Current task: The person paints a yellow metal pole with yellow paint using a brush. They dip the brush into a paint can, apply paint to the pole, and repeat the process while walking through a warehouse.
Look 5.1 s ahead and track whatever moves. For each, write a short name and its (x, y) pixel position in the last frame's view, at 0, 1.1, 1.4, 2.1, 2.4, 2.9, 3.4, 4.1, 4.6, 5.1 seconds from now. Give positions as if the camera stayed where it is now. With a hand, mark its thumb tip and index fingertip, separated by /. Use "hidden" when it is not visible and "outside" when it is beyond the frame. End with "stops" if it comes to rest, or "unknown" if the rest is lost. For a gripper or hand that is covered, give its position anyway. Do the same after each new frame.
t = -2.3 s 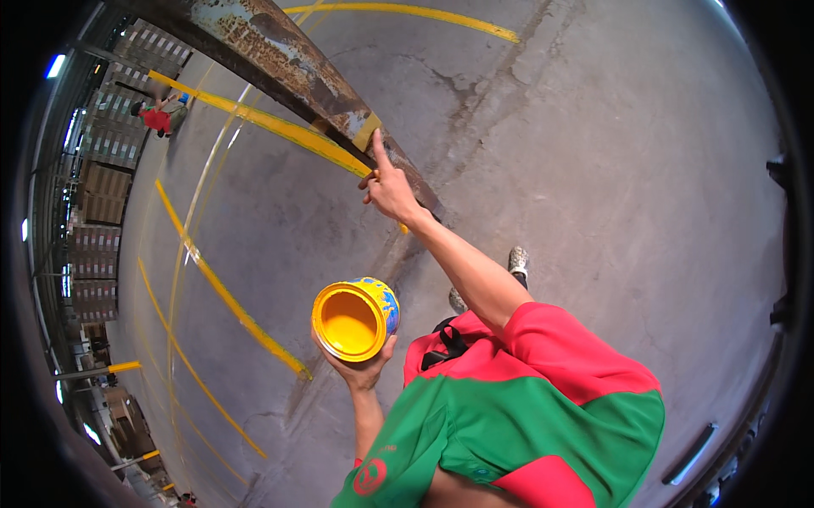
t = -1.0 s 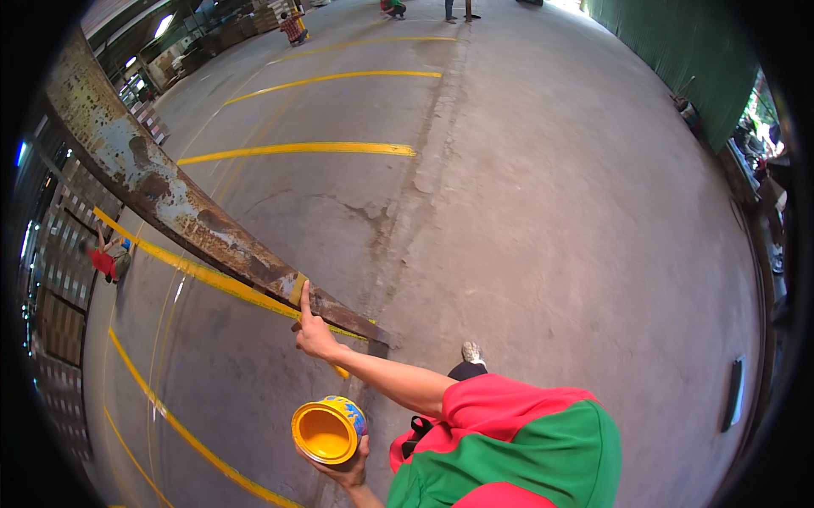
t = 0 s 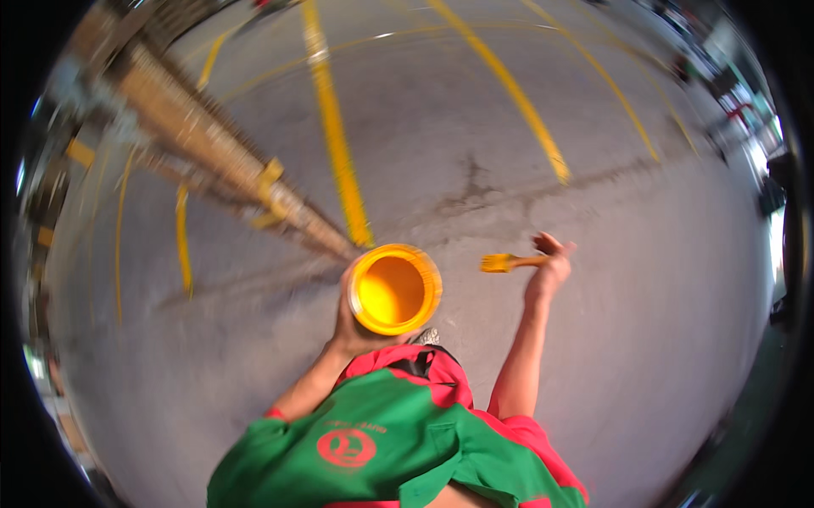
open can of yellow paint: (394, 290) (417, 253) (420, 303) (411, 294) (411, 300) (411, 297) (409, 295) (408, 308) (408, 323) (406, 317)
paintbrush with orange handle: (516, 262) (377, 218) (341, 208) (337, 177) (326, 164) (326, 142) (316, 149) (315, 146) (319, 156) (316, 163)
left hand: (421, 333)/(374, 260) (459, 241)/(382, 273) (456, 275)/(391, 330) (446, 276)/(382, 316) (443, 278)/(383, 322) (445, 274)/(387, 321) (445, 274)/(383, 321) (443, 288)/(384, 335) (446, 293)/(382, 355) (440, 294)/(382, 345)
right hand: (575, 242)/(544, 233) (333, 195)/(318, 189) (302, 233)/(271, 215) (295, 195)/(276, 179) (283, 192)/(265, 182) (286, 193)/(276, 191) (280, 201)/(270, 190) (278, 204)/(277, 188) (272, 211)/(274, 181) (270, 222)/(269, 185)

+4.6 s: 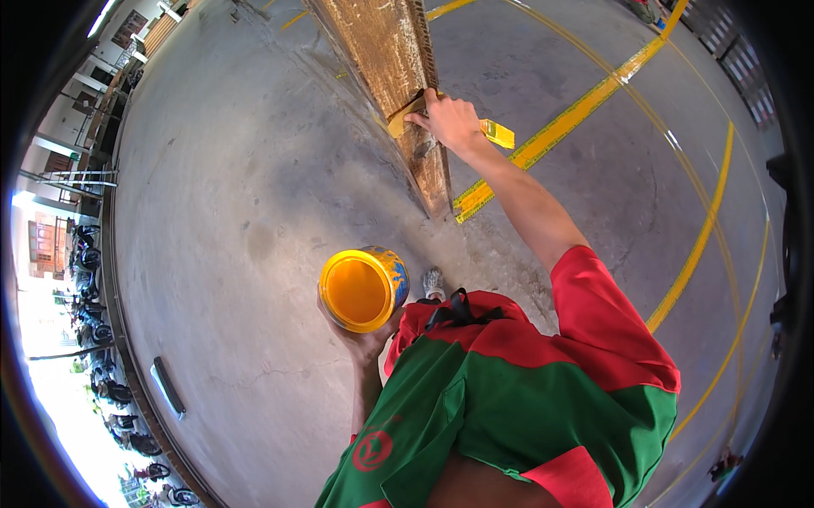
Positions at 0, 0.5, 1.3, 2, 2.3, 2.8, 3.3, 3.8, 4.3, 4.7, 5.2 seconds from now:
open can of yellow paint: (362, 290) (363, 287) (360, 291) (365, 291) (390, 290) (355, 278) (246, 264) (193, 184) (182, 123) (186, 81) (188, 52)
paintbrush with orange handle: (485, 130) (476, 131) (485, 113) (489, 142) (543, 257) (541, 315) (461, 274) hidden hidden hidden hidden
left hand: (402, 312)/(328, 279) (398, 307)/(331, 277) (399, 316)/(321, 280) (400, 314)/(330, 280) (429, 314)/(351, 274) (386, 309)/(325, 265) (265, 284)/(230, 253) (207, 187)/(181, 184) (192, 123)/(179, 121) (193, 83)/(184, 80) (196, 52)/(188, 52)
right hand: (408, 119)/(437, 103) (397, 124)/(430, 102) (416, 104)/(434, 87) (430, 120)/(446, 114) (507, 238)/(512, 231) (511, 304)/(513, 300) (427, 266)/(432, 263) (351, 185)/(365, 190) (280, 103)/(290, 110) (293, 134)/(299, 143) (256, 28)/(262, 34)

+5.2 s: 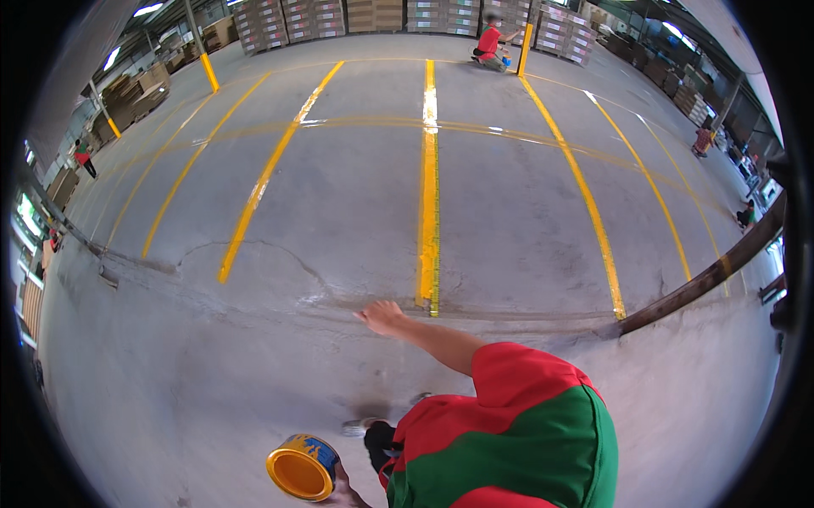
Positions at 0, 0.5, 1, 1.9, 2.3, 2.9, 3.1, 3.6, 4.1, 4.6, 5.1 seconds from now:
open can of yellow paint: (304, 469) (159, 383) (104, 333) (73, 304) (63, 292) (56, 283) (54, 278) (51, 271) (52, 258) (55, 245) (54, 240)
paintbrush with orange handle: hidden hidden hidden hidden (85, 254) (94, 266) (97, 270) (86, 264) (68, 248) (54, 232) (50, 236)
left hand: (355, 459)/(287, 466) (172, 388)/(148, 381) (110, 331)/(101, 337) (76, 301)/(70, 309) (65, 288)/(61, 296) (58, 280)/(55, 285) (56, 276)/(52, 281) (53, 270)/(50, 273) (53, 259)/(51, 259) (54, 248)/(55, 242) (53, 245)/(55, 236)
right hand: (356, 314)/(370, 319) (380, 381)/(385, 379) (200, 284)/(204, 281) (169, 306)/(173, 303) (85, 254)/(86, 252) (117, 289)/(119, 289) (96, 268)/(98, 267) (86, 261)/(87, 261) (88, 272)/(90, 272) (53, 232)/(54, 230) (50, 238)/(50, 235)

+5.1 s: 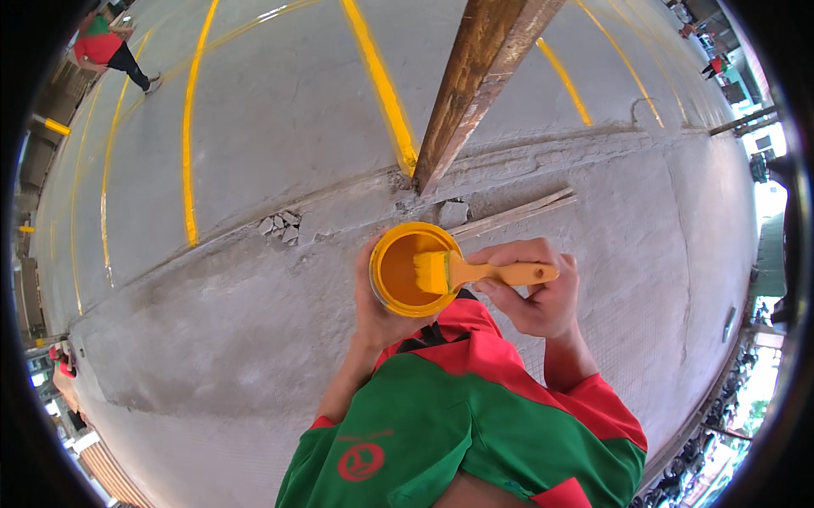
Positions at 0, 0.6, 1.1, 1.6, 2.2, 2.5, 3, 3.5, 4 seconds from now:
open can of yellow paint: (415, 269) (372, 264) (391, 255) (400, 257) (401, 249) (402, 249) (398, 242) (391, 236) (416, 172)
paintbrush with orange handle: (476, 272) (398, 268) (443, 248) (470, 243) (454, 268) (468, 267) (469, 250) (464, 250) (505, 182)
left hand: (444, 309)/(382, 238) (401, 303)/(340, 228) (413, 289)/(356, 222) (419, 284)/(365, 224) (424, 285)/(364, 217) (421, 281)/(362, 216) (426, 280)/(364, 212) (411, 270)/(354, 204) (426, 214)/(388, 139)
right hand: (480, 283)/(492, 257) (397, 280)/(395, 256) (451, 259)/(453, 237) (483, 245)/(485, 228) (490, 297)/(480, 298) (505, 293)/(501, 292) (507, 279)/(524, 280) (495, 268)/(502, 264) (528, 204)/(541, 197)

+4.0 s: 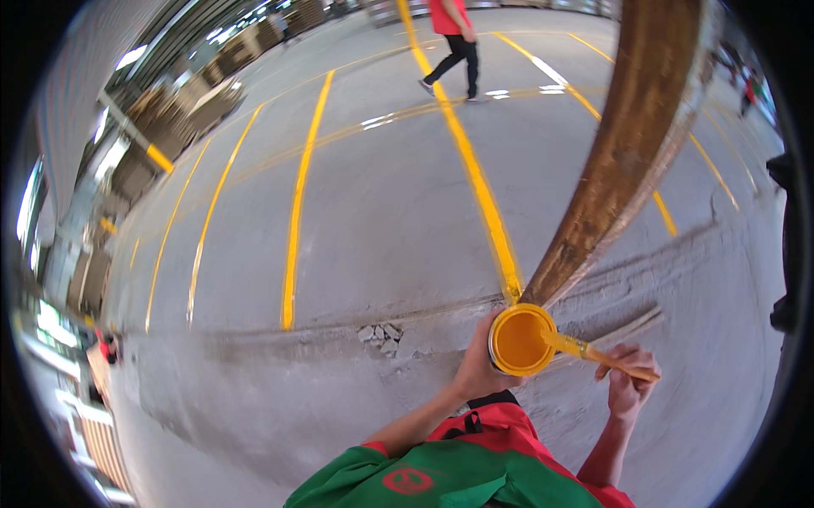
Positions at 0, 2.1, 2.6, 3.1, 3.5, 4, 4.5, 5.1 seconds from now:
paintbrush with orange handle: (595, 356) (603, 272) (583, 281) (610, 274) (603, 273) (584, 285) (604, 274) (575, 282)
right hand: (610, 375)/(621, 367) (595, 285)/(604, 296) (575, 295)/(586, 303) (602, 284)/(610, 294) (594, 282)/(602, 293) (576, 299)/(586, 307) (595, 284)/(604, 296) (566, 296)/(577, 305)

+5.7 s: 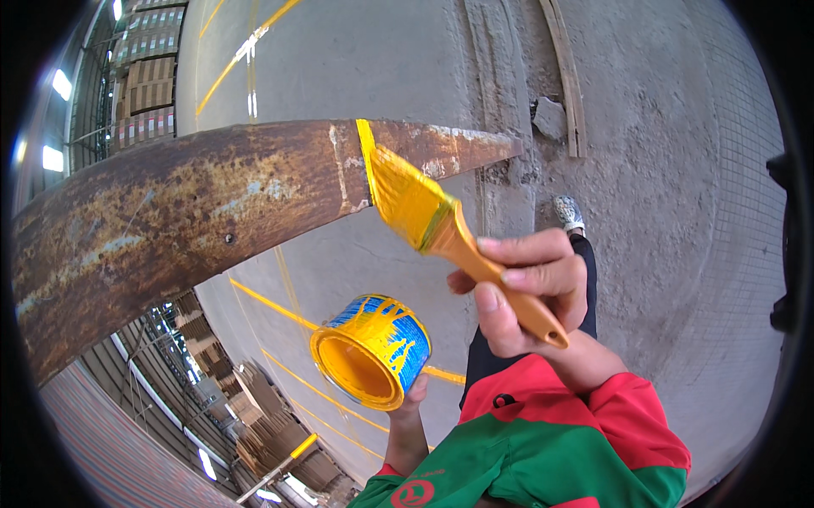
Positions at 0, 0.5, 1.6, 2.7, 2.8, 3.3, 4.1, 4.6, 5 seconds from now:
paintbrush with orange handle: (460, 244) (480, 199) (457, 215) (456, 198) (456, 204) (456, 195) (452, 231) (479, 229) (440, 323)
right hand: (476, 289)/(507, 273) (493, 249)/(536, 232) (470, 259)/(504, 245) (467, 238)/(499, 225) (465, 244)/(497, 231) (478, 233)/(506, 216) (463, 270)/(493, 259) (481, 260)/(514, 256) (446, 344)/(457, 355)

